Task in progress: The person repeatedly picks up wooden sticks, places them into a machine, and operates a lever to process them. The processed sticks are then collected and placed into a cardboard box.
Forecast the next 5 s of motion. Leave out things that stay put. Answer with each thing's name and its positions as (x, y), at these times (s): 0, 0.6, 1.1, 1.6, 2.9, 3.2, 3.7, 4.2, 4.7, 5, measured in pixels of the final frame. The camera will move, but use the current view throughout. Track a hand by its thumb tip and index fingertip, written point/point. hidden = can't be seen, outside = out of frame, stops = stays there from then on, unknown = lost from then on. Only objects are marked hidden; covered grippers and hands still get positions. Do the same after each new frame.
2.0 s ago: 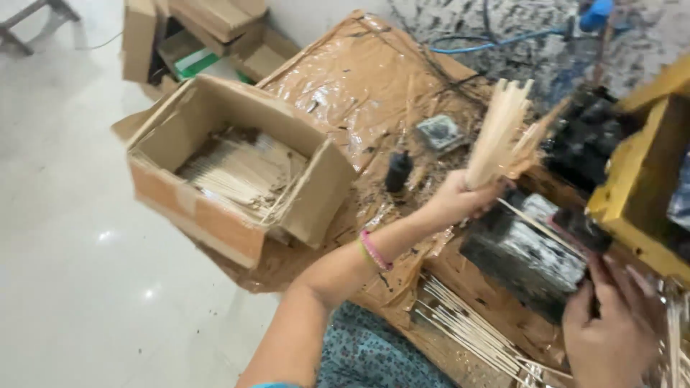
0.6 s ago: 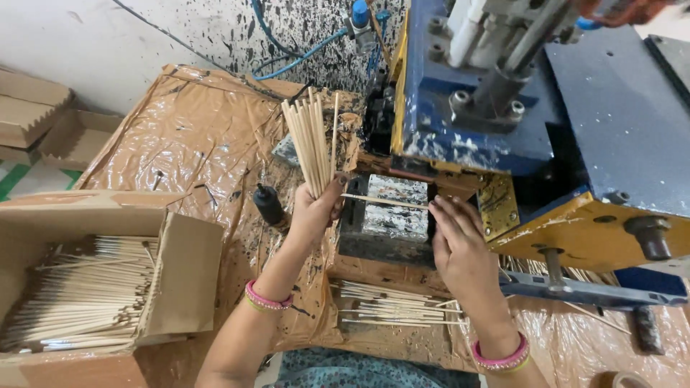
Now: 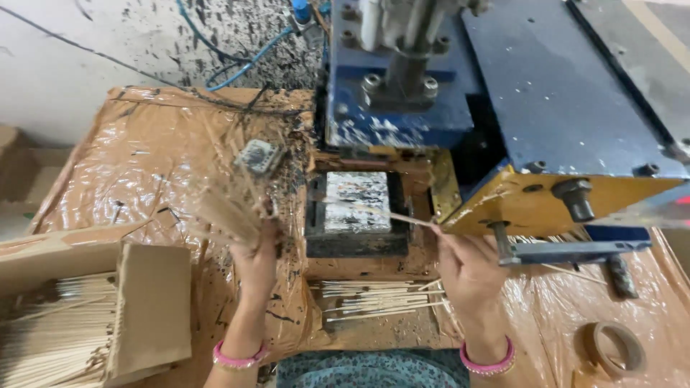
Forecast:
bundle of wooden sticks: (233, 213) (298, 225) (258, 161) (250, 270) (250, 176) (222, 274) (242, 214) (250, 164) (247, 257) (260, 297)
thin wooden stick: hidden (368, 250) (341, 195) (415, 202) hidden hidden hidden hidden hidden hidden
thin wooden stick: hidden hidden hidden hidden hidden hidden (339, 241) (334, 195) (412, 206) hidden
left hand: (274, 224)/(275, 213) (309, 261)/(312, 265) (295, 192)/(294, 204) (269, 273)/(270, 260) (292, 195)/(296, 198) (264, 269)/(271, 267) (283, 229)/(290, 228) (289, 185)/(299, 180) (265, 272)/(269, 264) (293, 294)/(289, 305)
right hand: (441, 235)/(441, 224) (420, 252)/(415, 243) (390, 214)/(386, 195) (485, 245)/(485, 240) (391, 204)/(388, 194) (512, 256)/(512, 248) (397, 253)/(389, 248) (389, 215)/(383, 193) (470, 239)/(475, 230) (443, 272)/(445, 256)

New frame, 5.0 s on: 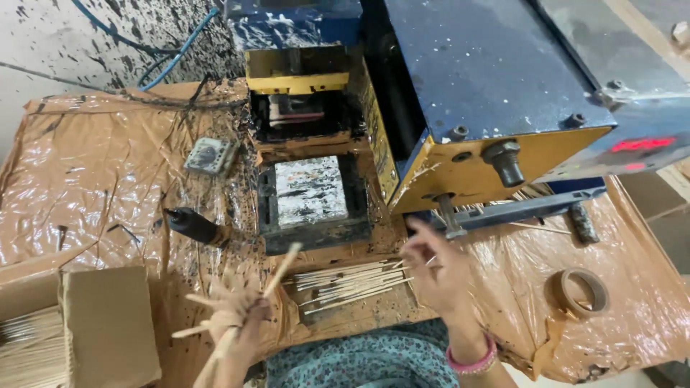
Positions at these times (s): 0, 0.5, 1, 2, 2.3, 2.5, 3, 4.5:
bundle of wooden sticks: (224, 313) (154, 162) (180, 169) (161, 168) (186, 163) (183, 165) (222, 292) (178, 288)
thin wooden stick: (275, 280) (262, 193) (279, 190) hidden hidden hidden hidden hidden
thin wooden stick: hidden hidden hidden (262, 194) (276, 190) (281, 189) hidden hidden
left hand: (260, 302)/(257, 314) (209, 187)/(218, 194) (227, 192)/(238, 184) (212, 194)/(223, 191) (231, 187)/(243, 182) (232, 192)/(241, 187) (224, 277)/(232, 269) (211, 289)/(209, 282)
right hand: (404, 252)/(405, 235) (333, 201)/(305, 191) (329, 193)/(321, 182) (323, 195)/(301, 185) (336, 200)/(326, 183) (328, 189)/(321, 177) (469, 210)/(480, 192) (468, 216)/(468, 195)

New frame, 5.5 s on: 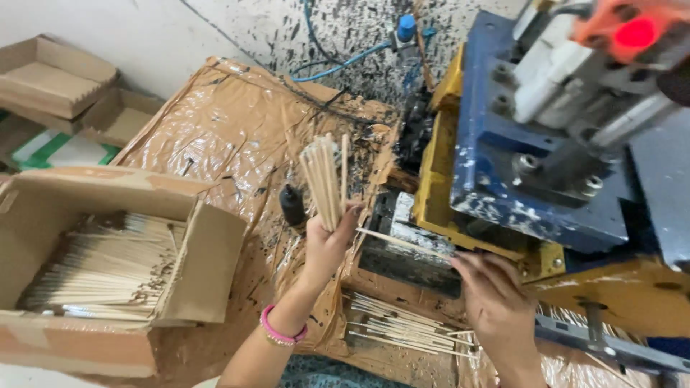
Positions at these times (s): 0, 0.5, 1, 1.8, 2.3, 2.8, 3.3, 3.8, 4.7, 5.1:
bundle of wooden sticks: (326, 185) (378, 171) (359, 175) (331, 189) (375, 338) (347, 163) (349, 167) (359, 296) (344, 165) (286, 279)
thin wooden stick: (404, 244) (412, 226) (420, 234) (425, 227) hidden hidden hidden hidden hidden hidden
thin wooden stick: hidden hidden hidden hidden (435, 336) (418, 224) (426, 225) hidden hidden hidden
thin wooden stick: hidden hidden hidden hidden hidden hidden hidden (400, 298) (400, 220) (499, 256)
left hand: (350, 210)/(360, 210) (390, 207)/(391, 205) (374, 208)/(377, 218) (361, 216)/(369, 214) (369, 330)/(376, 318) (370, 203)/(365, 213) (371, 205)/(372, 216) (359, 309)/(374, 299) (365, 203)/(360, 221) (301, 283)/(309, 263)

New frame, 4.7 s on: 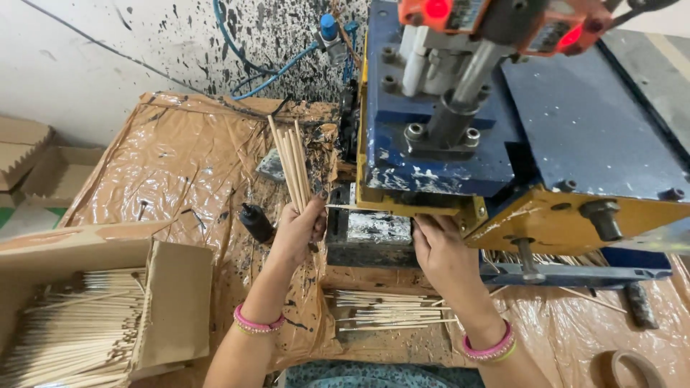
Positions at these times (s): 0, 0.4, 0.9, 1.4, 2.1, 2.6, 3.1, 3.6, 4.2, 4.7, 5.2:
bundle of wooden sticks: (292, 167) (263, 290) (321, 253) (294, 166) (263, 284) (268, 179) (297, 166) (258, 291) (292, 174) (301, 165) (255, 279)
thin wooden stick: (356, 207) (449, 220) hidden hidden hidden hidden hidden hidden hidden hidden hidden
thin wooden stick: hidden hidden (379, 278) (368, 207) hidden hidden hidden hidden hidden hidden hidden
thin wooden stick: hidden hidden hidden hidden hidden (352, 221) (352, 206) hidden hidden hidden hidden
thin wooden stick: hidden hidden hidden hidden hidden hidden hidden hidden (354, 215) (373, 206) hidden
left hand: (321, 199)/(320, 216) (280, 290)/(283, 270) (323, 280)/(331, 281) (324, 197)/(318, 209) (300, 289)/(307, 285) (303, 215)/(304, 227) (324, 197)/(320, 214) (282, 298)/(285, 288) (309, 213)/(313, 228) (330, 200)/(330, 211) (274, 294)/(274, 276)
right hand: (419, 228)/(419, 213) (525, 268)/(525, 259) (427, 281)/(423, 275) (416, 228)/(412, 207) (526, 281)/(537, 270) (419, 242)/(404, 229) (418, 223)/(417, 210) (538, 273)/(543, 262) (413, 230)/(399, 220) (417, 219)/(418, 209) (535, 283)/(544, 267)

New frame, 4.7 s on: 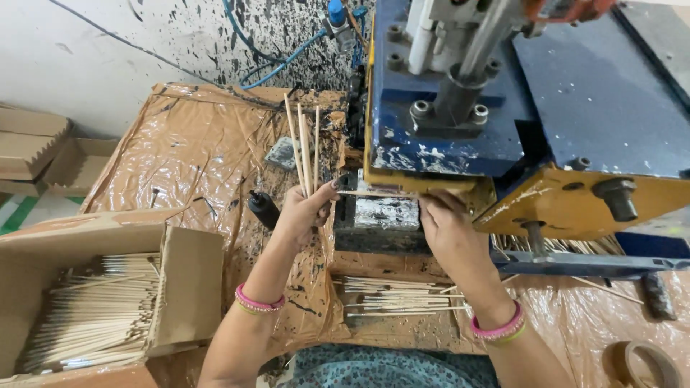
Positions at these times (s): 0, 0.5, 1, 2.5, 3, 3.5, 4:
bundle of wooden sticks: (304, 153) (261, 268) (300, 197) (321, 234) (308, 159) (278, 270) (357, 275)
thin wooden stick: hidden hidden hidden (374, 252) (369, 194) (452, 183) hidden
left hand: (334, 188)/(334, 199) (280, 282)/(279, 264) (310, 226)/(314, 239) (318, 249)/(325, 257) (330, 181)/(327, 200) (294, 266)/(301, 253) (345, 284)/(354, 288)
right hand: (422, 207)/(423, 197) (545, 272)/(555, 256) (421, 239)/(410, 233) (423, 254)/(421, 245) (430, 215)/(426, 197) (520, 250)/(522, 244) (427, 276)/(422, 268)

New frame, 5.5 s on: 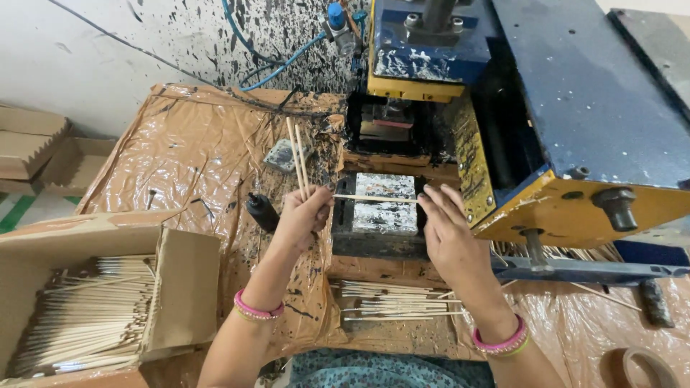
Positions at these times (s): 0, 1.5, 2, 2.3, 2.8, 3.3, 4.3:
thin wooden stick: hidden (401, 281) (363, 197) (362, 199) hidden hidden hidden
thin wooden stick: hidden (373, 269) (294, 157) (290, 160) (352, 253) (354, 202) (325, 273)
left hand: (326, 187)/(326, 200) (349, 284)/(351, 292) (315, 188)/(316, 205) (314, 188)/(314, 202) (332, 272)/(343, 267) (312, 195)/(313, 210) (100, 279)/(108, 271)
right hand: (423, 217)/(416, 200) (438, 279)/(433, 268) (410, 219)/(404, 199) (410, 212)/(408, 200) (514, 283)/(521, 263) (414, 226)/(399, 211) (388, 279)/(379, 268)

